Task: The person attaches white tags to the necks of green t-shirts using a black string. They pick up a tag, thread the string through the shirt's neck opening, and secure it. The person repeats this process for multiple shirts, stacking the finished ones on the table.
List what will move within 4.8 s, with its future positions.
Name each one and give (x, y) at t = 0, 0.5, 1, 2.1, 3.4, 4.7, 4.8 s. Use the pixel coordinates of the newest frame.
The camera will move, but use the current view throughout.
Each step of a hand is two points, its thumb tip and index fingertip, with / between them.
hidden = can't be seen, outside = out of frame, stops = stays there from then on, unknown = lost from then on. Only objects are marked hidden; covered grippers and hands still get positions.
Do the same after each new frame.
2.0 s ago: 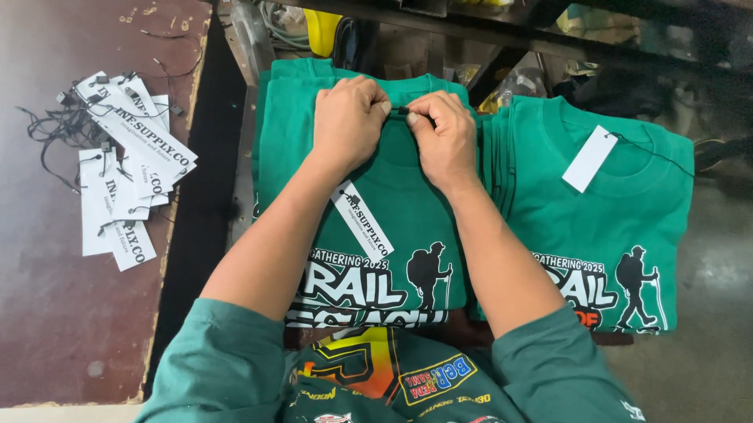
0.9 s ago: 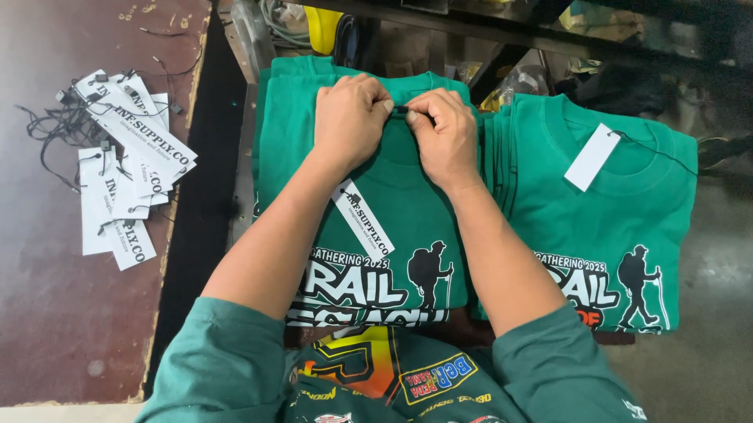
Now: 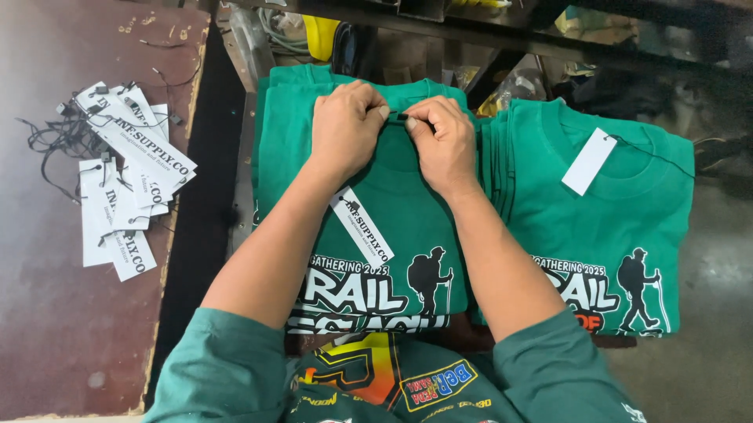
right hand: (411, 119)/(411, 124) (409, 117)/(408, 123) (408, 118)/(407, 123) (396, 118)/(396, 121) (400, 125)/(409, 127) stops

